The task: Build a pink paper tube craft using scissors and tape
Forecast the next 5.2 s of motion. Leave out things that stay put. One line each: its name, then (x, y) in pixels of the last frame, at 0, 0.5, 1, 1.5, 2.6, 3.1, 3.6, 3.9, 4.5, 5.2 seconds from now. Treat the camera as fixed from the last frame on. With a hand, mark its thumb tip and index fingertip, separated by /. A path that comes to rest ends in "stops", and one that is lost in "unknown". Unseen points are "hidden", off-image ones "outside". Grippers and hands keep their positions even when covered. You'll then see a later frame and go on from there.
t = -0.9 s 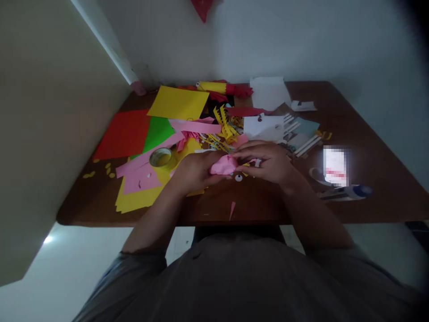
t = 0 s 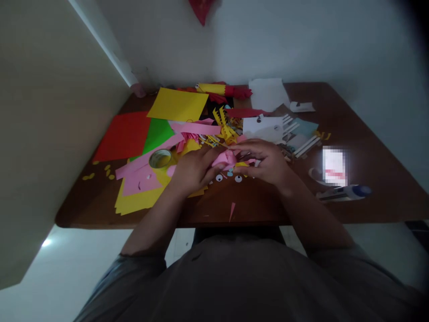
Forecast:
pink paper tube with blue band: (205, 165) (204, 163) (202, 164) (201, 163) (215, 162) (203, 166) (209, 127) (197, 142) (199, 146) (191, 142)
left hand: (227, 168)/(225, 151) (230, 168)/(223, 148) (227, 165)/(223, 150) (226, 162)/(218, 149) (228, 175)/(220, 151) (218, 170)/(217, 158) unknown
right hand: (232, 169)/(228, 152) (232, 162)/(229, 149) (231, 164)/(230, 157) (233, 158)/(229, 145) (224, 170)/(221, 153) (224, 174)/(223, 159) (245, 141)/(247, 133) (238, 154)/(239, 137) (233, 166)/(237, 135) (235, 159)/(241, 125)

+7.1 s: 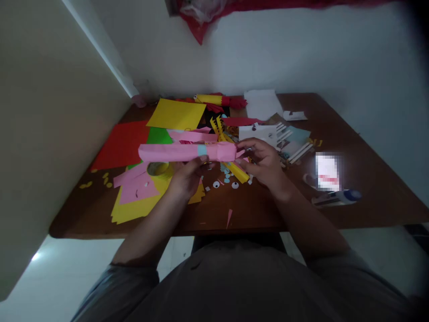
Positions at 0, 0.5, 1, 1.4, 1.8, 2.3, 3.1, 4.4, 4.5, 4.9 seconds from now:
pink paper tube with blue band: (188, 152) (188, 152) (187, 151) (187, 151) (190, 149) (204, 153) (202, 151) (198, 153) stops
left hand: (208, 156)/(198, 146) (207, 156)/(197, 151) (207, 156)/(197, 153) (207, 156)/(198, 151) (205, 151)/(202, 149) (201, 145)/(210, 150) (209, 152)/(215, 153) (214, 156)/(210, 152) (213, 156)/(211, 154) (212, 156)/(213, 154)
right hand: (234, 161)/(237, 149) (234, 161)/(236, 149) (233, 161)/(236, 151) (233, 161)/(235, 152) (232, 164)/(234, 155) (230, 168)/(231, 161) (223, 175)/(225, 154) (230, 167)/(232, 151) (229, 167)/(232, 154) (227, 171)/(232, 157)

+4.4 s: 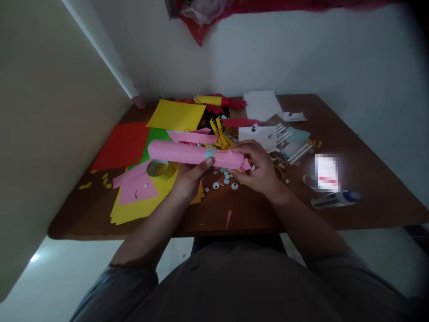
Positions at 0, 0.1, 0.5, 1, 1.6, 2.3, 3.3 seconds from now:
pink paper tube with blue band: (198, 155) (198, 155) (198, 153) (197, 153) (213, 156) (192, 148) (190, 148)
left hand: (214, 158)/(209, 153) (213, 157)/(211, 155) (212, 157)/(212, 156) (210, 159)/(209, 154) (210, 151)/(217, 158) (206, 154)/(200, 149) (179, 136)/(196, 146)
right hand: (230, 168)/(231, 153) (229, 169)/(232, 155) (227, 172)/(231, 159) (227, 172)/(232, 148) (227, 172)/(231, 153) (224, 171)/(228, 150) (266, 177)/(272, 179)

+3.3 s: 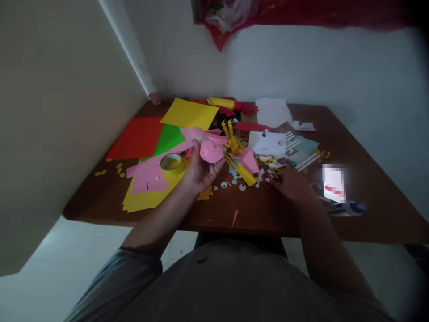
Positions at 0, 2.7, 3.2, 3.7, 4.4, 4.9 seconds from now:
pink paper tube with blue band: (206, 146) (191, 139) (191, 140) (190, 137) (197, 145) (201, 147)
scissors with red and yellow handles: hidden hidden (252, 185) (253, 186) (254, 178) (255, 173)
left hand: (199, 134)/(211, 145) (215, 147)/(206, 151) (215, 147)/(210, 153) (214, 147)/(207, 150) (200, 133)/(207, 144) (213, 138)/(219, 146)

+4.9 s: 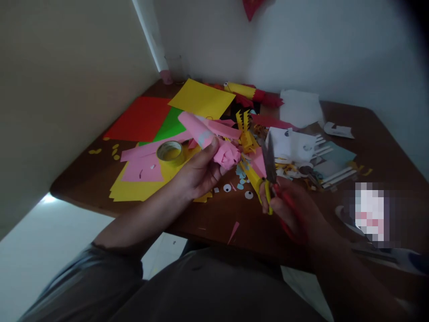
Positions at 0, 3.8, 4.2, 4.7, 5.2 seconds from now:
pink paper tube with blue band: (205, 139) (194, 126) (188, 126) (204, 138) (223, 147)
scissors with red and yellow handles: (273, 184) hidden (259, 193) (290, 173) (296, 171)
left hand: (223, 128)/(229, 140) (231, 143)/(223, 145) (219, 131)/(215, 138) (215, 135)/(222, 137) (242, 155)/(242, 160)

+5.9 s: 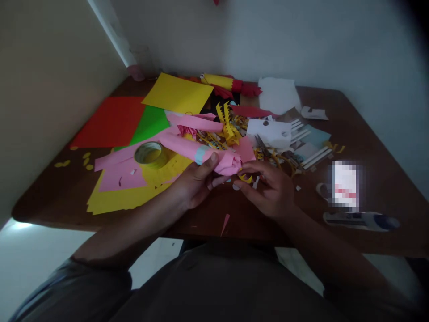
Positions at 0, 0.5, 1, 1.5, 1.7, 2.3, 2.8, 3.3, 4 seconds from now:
pink paper tube with blue band: (198, 153) (202, 154) (194, 156) (196, 155) (197, 153) (183, 162) (185, 162) (187, 156) (198, 149)
left hand: (221, 152)/(227, 157) (222, 154)/(236, 162) (225, 157)/(230, 161) (226, 160)/(231, 162) (230, 160)/(232, 160) (233, 177)/(224, 155) (232, 181)/(223, 154) (227, 173)/(217, 144) (224, 163)/(215, 145)
right hand: (235, 182)/(238, 171) (242, 177)/(243, 173) (234, 178)/(234, 173) (232, 184)/(237, 185) (234, 183)/(246, 190) (245, 176)/(249, 173) (244, 174)/(249, 176) (253, 166)/(261, 177) (254, 167)/(259, 165)

